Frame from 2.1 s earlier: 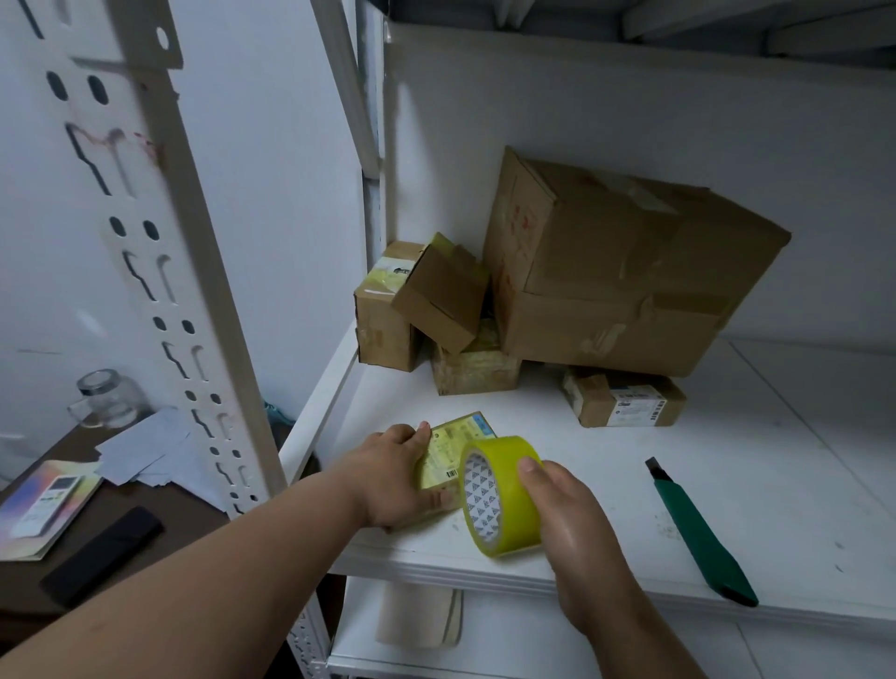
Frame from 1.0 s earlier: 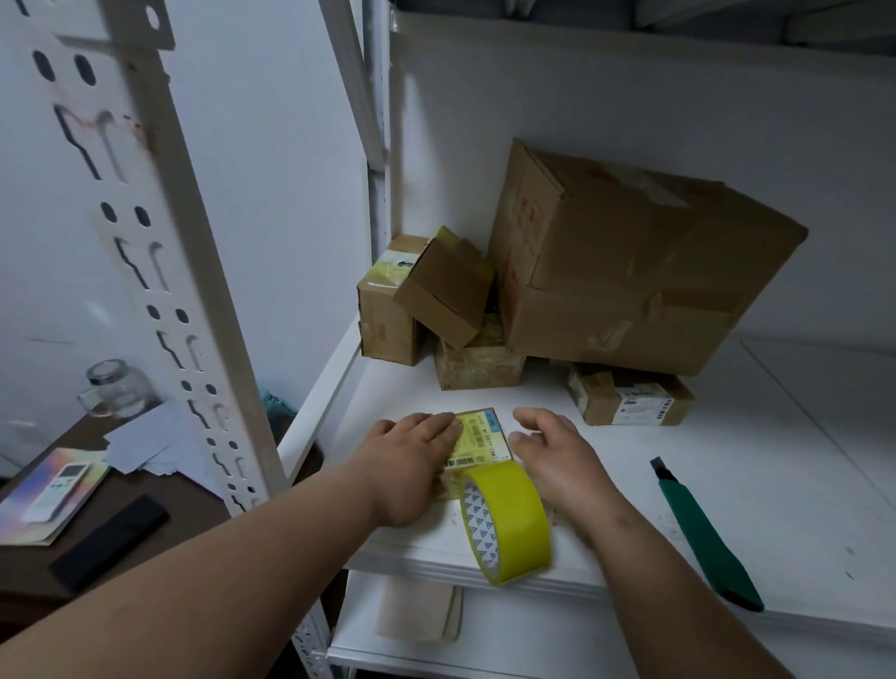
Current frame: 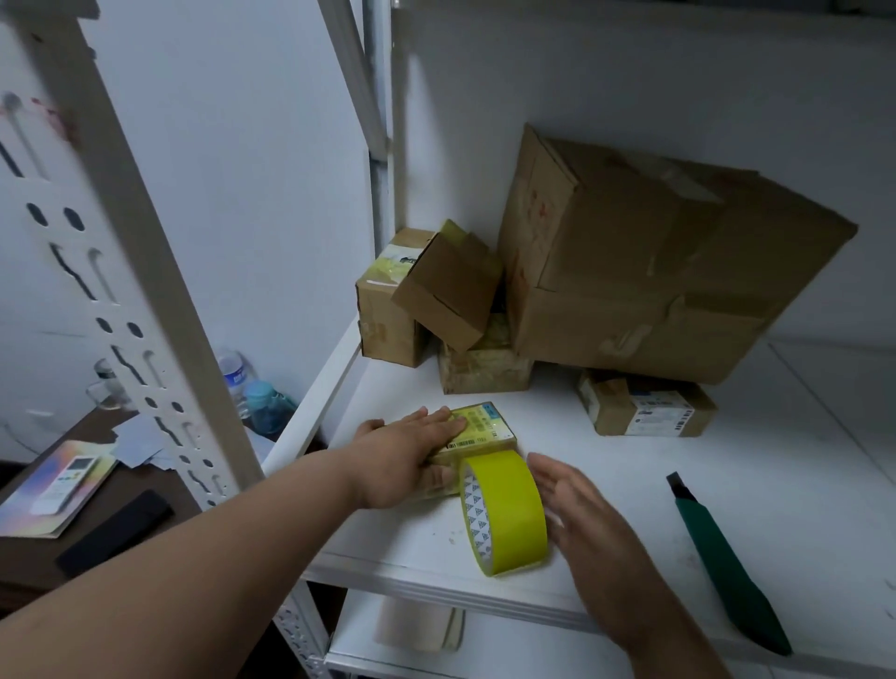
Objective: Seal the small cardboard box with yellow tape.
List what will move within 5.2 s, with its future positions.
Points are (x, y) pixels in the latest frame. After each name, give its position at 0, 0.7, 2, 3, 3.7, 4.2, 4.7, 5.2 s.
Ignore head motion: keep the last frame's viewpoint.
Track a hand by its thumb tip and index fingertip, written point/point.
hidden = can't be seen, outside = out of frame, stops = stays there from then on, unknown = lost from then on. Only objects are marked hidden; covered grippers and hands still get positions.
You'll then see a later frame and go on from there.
yellow tape roll: (503, 512) (514, 422) (509, 493) (495, 473) (501, 481) (516, 526) (519, 547) (509, 538)
small flat cardboard box with yellow tape: (465, 442) (459, 480) (451, 526) (461, 523) (451, 500) (452, 463) (452, 461) (448, 454)
left hand: (452, 467)/(464, 413) (469, 445)/(464, 403) (456, 466)/(451, 425) (473, 566)/(453, 434) (464, 546)/(446, 425) (462, 506)/(428, 402) (453, 499)/(423, 400) (445, 487)/(428, 396)
right hand: (536, 486)/(517, 462) (519, 419)/(494, 417) (515, 475)/(502, 495) (507, 450)/(494, 478) (517, 449)/(506, 480) (516, 464)/(511, 501) (516, 483)/(518, 517) (519, 520)/(517, 529)

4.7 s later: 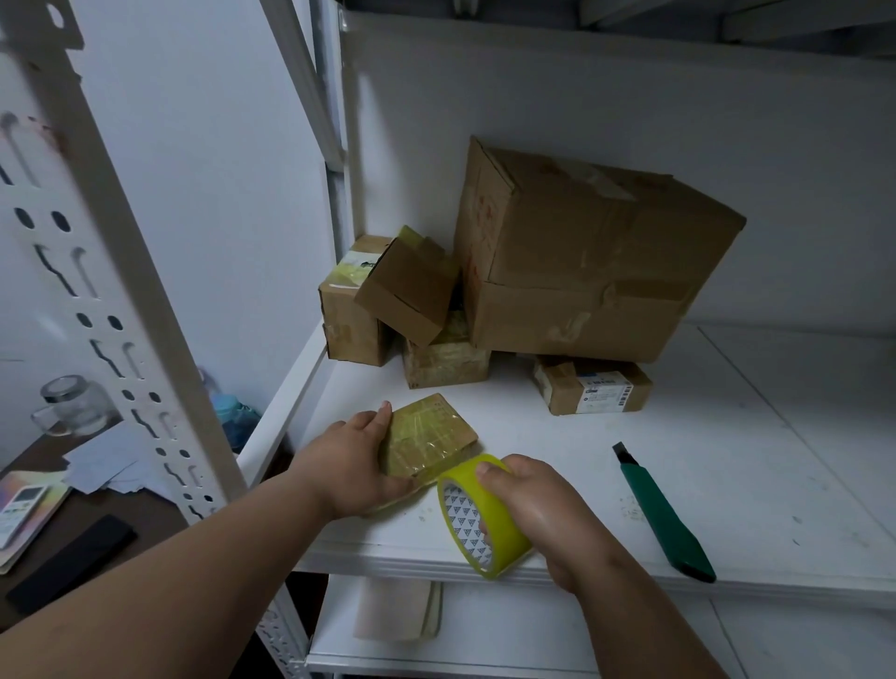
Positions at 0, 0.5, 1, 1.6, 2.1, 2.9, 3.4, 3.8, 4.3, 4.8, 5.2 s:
yellow tape roll: (483, 515) (473, 507) (473, 511) (481, 465) (464, 428) (467, 495) (447, 484) stops
small flat cardboard box with yellow tape: (419, 445) (415, 440) (416, 433) (423, 427) (412, 460) (416, 423) (419, 409) (422, 406) (407, 404) stops
green utility knife: (665, 515) (665, 515) (665, 515) (665, 515) (665, 515) (665, 515) (665, 515) (665, 515) (607, 474) (493, 413) (475, 416)
left hand: (421, 479)/(389, 392) (413, 469)/(394, 389) (415, 457)/(390, 382) (439, 424)/(422, 406) (429, 434)/(423, 396) (398, 416)/(410, 369) (398, 405)/(406, 353) (389, 398)/(408, 379) (441, 404)/(409, 398) (458, 436)/(416, 399) (458, 437)/(417, 398)
right hand: (476, 456)/(480, 487) (479, 484)/(479, 497) (472, 466)/(469, 491) (496, 470)/(478, 455) (468, 405)/(461, 424) (470, 474)/(469, 484) (463, 486)/(453, 479) (569, 464)/(574, 442) (615, 495)/(608, 475) (505, 419)/(482, 398) (502, 417)/(471, 415)

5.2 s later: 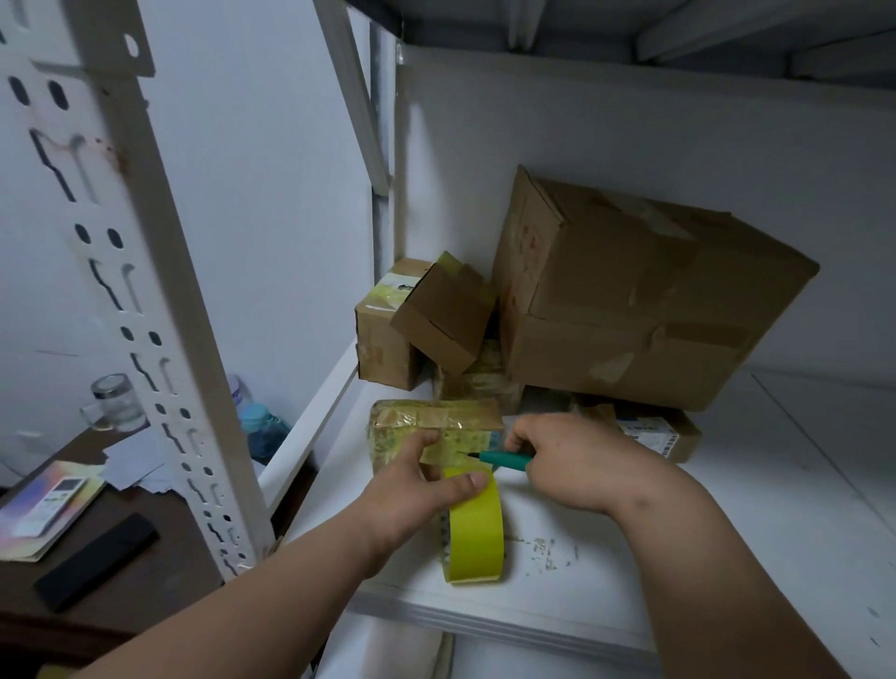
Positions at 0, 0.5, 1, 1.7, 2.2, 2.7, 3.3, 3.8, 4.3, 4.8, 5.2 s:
yellow tape roll: (472, 525) (468, 528) (467, 523) (460, 526) (448, 530) (433, 549) (430, 534) (407, 550) (347, 621) outside outside
green utility knife: (507, 459) (507, 461) (510, 460) (554, 506) (595, 511) stops
left hand: (487, 478)/(446, 429) (492, 487)/(441, 461) (493, 472)/(465, 470) (486, 481)/(467, 469) (473, 487)/(456, 468) (455, 495)/(447, 486) (445, 478)/(440, 473) (383, 474)/(387, 491) (329, 547)/(327, 544) (363, 535)/(360, 532) (363, 553)/(366, 554)
right hand: (535, 461)/(501, 455) (524, 457)/(504, 452) (526, 452)/(508, 449) (559, 477)/(536, 461) (469, 437)/(452, 390) (454, 430)/(450, 391) (501, 427)/(487, 402) (370, 550)/(403, 464) (278, 633)/(347, 546) (336, 641)/(377, 608) (335, 659)/(363, 641)

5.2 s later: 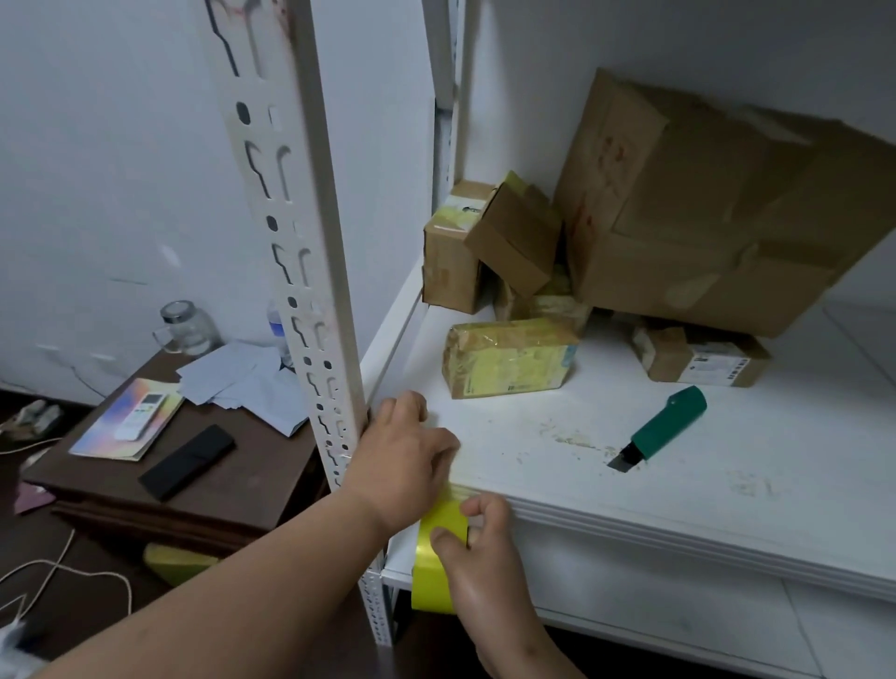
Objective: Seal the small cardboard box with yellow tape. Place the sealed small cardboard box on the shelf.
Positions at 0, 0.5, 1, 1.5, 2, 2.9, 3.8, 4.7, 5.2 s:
yellow tape roll: (440, 554) (441, 536) stops
small flat cardboard box with yellow tape: (510, 358) (508, 358) (517, 359) (524, 355) (708, 397) outside outside outside hidden
left hand: (449, 450)/(452, 452) (464, 402)/(463, 353) (523, 342)/(503, 318) (530, 356)/(515, 315) (666, 426)/(677, 358) outside outside outside (762, 337)/(775, 345)
right hand: (433, 532)/(458, 519) (536, 409)/(534, 403) (538, 341)/(528, 303) (550, 354)/(531, 314) (754, 382)/(762, 371) outside outside outside (845, 356)/(812, 338)

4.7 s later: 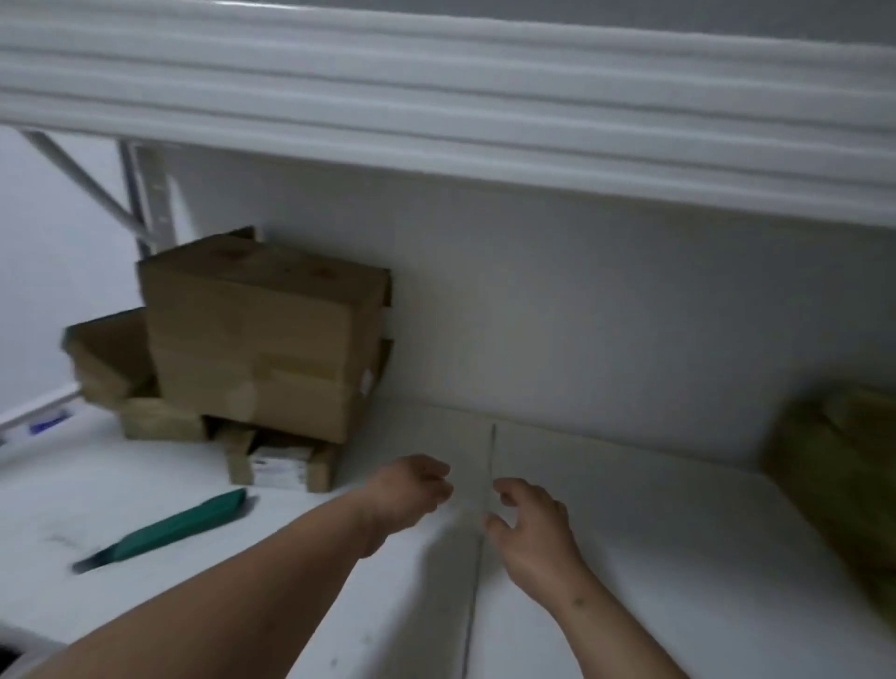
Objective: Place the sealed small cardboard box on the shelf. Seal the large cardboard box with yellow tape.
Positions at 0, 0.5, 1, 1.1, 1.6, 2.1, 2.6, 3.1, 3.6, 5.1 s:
green utility knife: (168, 529) (168, 529) (128, 534) (125, 522) (272, 527) (348, 544) stops
large cardboard box with red characters: (263, 333) (263, 333) (263, 333) (263, 333) (263, 333) (254, 334) (229, 314) (51, 387) (3, 493) (42, 475)
left hand: (451, 489)/(452, 472) (180, 435)/(187, 443) (34, 450)/(48, 454) (26, 445)/(39, 450) (149, 430)/(148, 449) (76, 292)/(110, 296) (21, 276)/(90, 291) outside outside outside
right hand: (486, 510)/(492, 478) (304, 457)/(310, 441) (147, 522)/(138, 507) (143, 512)/(137, 508) (267, 533)/(285, 526) (327, 335)/(363, 332) (326, 326)/(325, 335) (130, 459)/(115, 421) (12, 648)/(33, 581) (156, 417)/(92, 424)

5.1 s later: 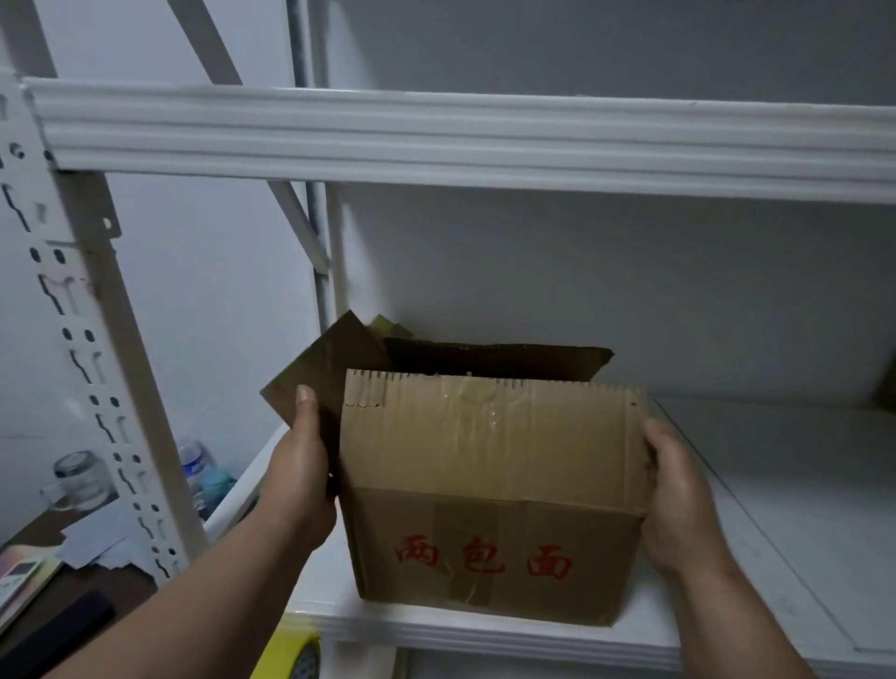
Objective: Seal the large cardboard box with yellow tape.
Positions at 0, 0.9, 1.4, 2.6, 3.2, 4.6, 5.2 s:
yellow tape roll: (288, 658) (288, 658) (288, 658) (288, 658) (288, 658) (288, 658) outside
large cardboard box with red characters: (490, 483) (487, 495) (492, 483) (489, 496) (493, 494) (514, 491) (514, 491)
left hand: (307, 385)/(343, 401) (394, 485)/(380, 394) (376, 479)/(407, 413) (387, 459)/(372, 369) (404, 433)/(417, 356) (237, 592)/(247, 587) (275, 611)/(271, 638)
right hand: (644, 418)/(600, 430) (566, 414)/(559, 374) (533, 370)/(548, 319) (599, 461)/(621, 378) (550, 415)/(557, 377) outside (282, 641)/(277, 657)

